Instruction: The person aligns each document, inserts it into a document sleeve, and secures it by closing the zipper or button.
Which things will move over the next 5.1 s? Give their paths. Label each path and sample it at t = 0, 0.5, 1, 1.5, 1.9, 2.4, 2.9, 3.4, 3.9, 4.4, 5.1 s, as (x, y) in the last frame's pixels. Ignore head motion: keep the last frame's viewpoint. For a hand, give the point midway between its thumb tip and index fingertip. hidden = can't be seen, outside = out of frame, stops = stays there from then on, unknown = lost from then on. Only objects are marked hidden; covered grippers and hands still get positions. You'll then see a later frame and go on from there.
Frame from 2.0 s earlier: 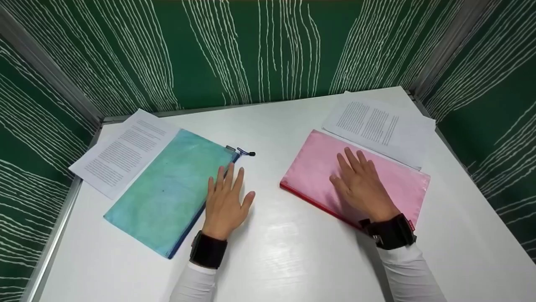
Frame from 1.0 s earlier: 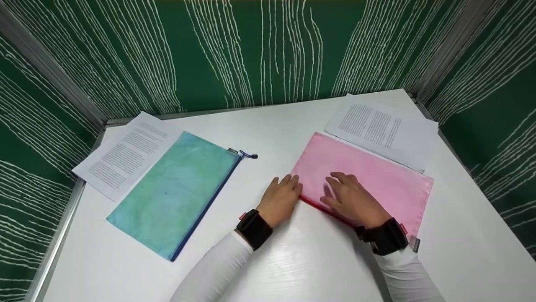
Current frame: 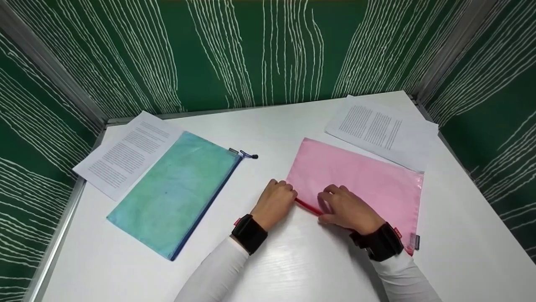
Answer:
pink mesh document pouch with red zipper: (351, 188) (335, 184) (305, 172) (294, 169) (294, 170) (285, 169) (288, 138) (319, 164) (313, 196) (299, 215) (303, 218)
left hand: (301, 194) (292, 181) (267, 168) (247, 162) (233, 158) (236, 148) (329, 190) (314, 181) (281, 166) (280, 177) (282, 170)
right hand: (330, 211) (332, 204) (353, 190) (371, 181) (373, 169) (363, 175) (346, 178) (325, 189) (341, 177) (307, 166) (299, 168)

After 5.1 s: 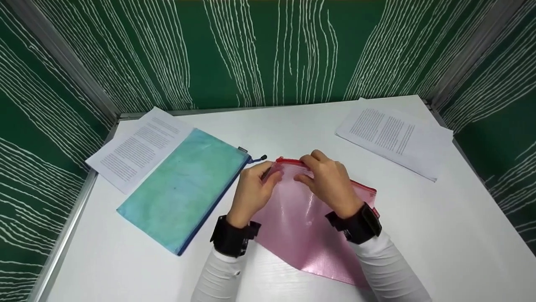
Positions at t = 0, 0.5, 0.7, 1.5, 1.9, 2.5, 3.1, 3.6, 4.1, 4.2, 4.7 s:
left hand: (292, 170) (284, 167) (283, 167) (298, 175) (305, 175) (307, 175) (306, 175) (296, 172) (289, 168) (286, 167) (284, 166)
right hand: (309, 170) (325, 177) (332, 181) (307, 167) (305, 174) (311, 175) (313, 177) (314, 178) stops

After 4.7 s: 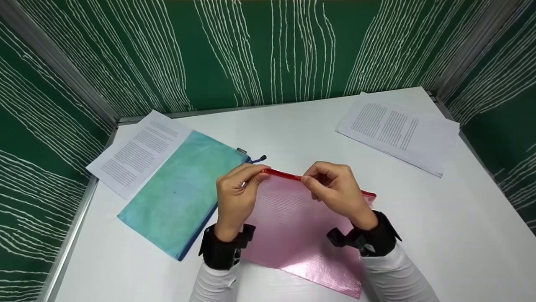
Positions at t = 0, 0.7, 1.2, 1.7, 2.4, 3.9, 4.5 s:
pink mesh document pouch with red zipper: (303, 226) (297, 221) (292, 218) (292, 218) (288, 214) (284, 209) (284, 209)
left hand: (280, 169) (269, 165) (257, 161) (257, 161) (249, 159) (238, 157) (235, 157)
right hand: (315, 180) (318, 179) (322, 178) (325, 180) (330, 178) (342, 172) (344, 174)

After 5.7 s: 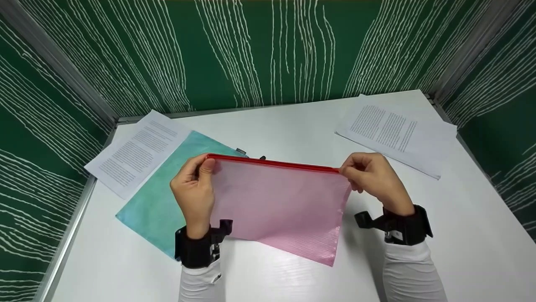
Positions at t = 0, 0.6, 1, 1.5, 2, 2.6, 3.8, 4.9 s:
left hand: (225, 155) (222, 155) (221, 154) (219, 155) (217, 155) (211, 155) (215, 156) (231, 158)
right hand: (354, 172) (360, 171) (361, 170) (364, 167) (365, 169) (369, 168) (371, 170) (324, 173)

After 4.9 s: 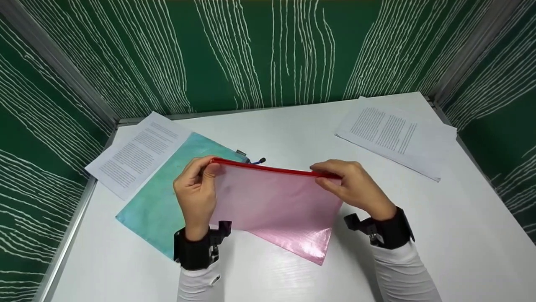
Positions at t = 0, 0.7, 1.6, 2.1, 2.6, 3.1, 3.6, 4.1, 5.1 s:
pink mesh document pouch with red zipper: (273, 206) (276, 204) (279, 168) (280, 166) (290, 143) (298, 141) (299, 148) (301, 169) (299, 183)
left hand: (230, 160) (231, 154) (200, 147) (215, 151) (245, 155) (263, 159) (260, 157) (266, 165) (266, 177)
right hand: (324, 174) (326, 180) (353, 160) (353, 159) (362, 146) (365, 143) (361, 151) (351, 163) (351, 175)

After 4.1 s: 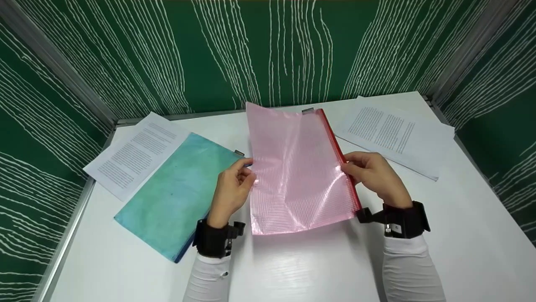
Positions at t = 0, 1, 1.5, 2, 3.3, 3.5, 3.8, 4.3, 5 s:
pink mesh document pouch with red zipper: (299, 169) (298, 184) stops
left hand: (265, 166) (265, 177) (268, 185) (296, 177) (361, 134) (361, 136) (356, 135) (349, 131) (351, 132)
right hand: (349, 164) (350, 175) (363, 183) (382, 163) (400, 158) (401, 157) (400, 156) (399, 158) (403, 156)

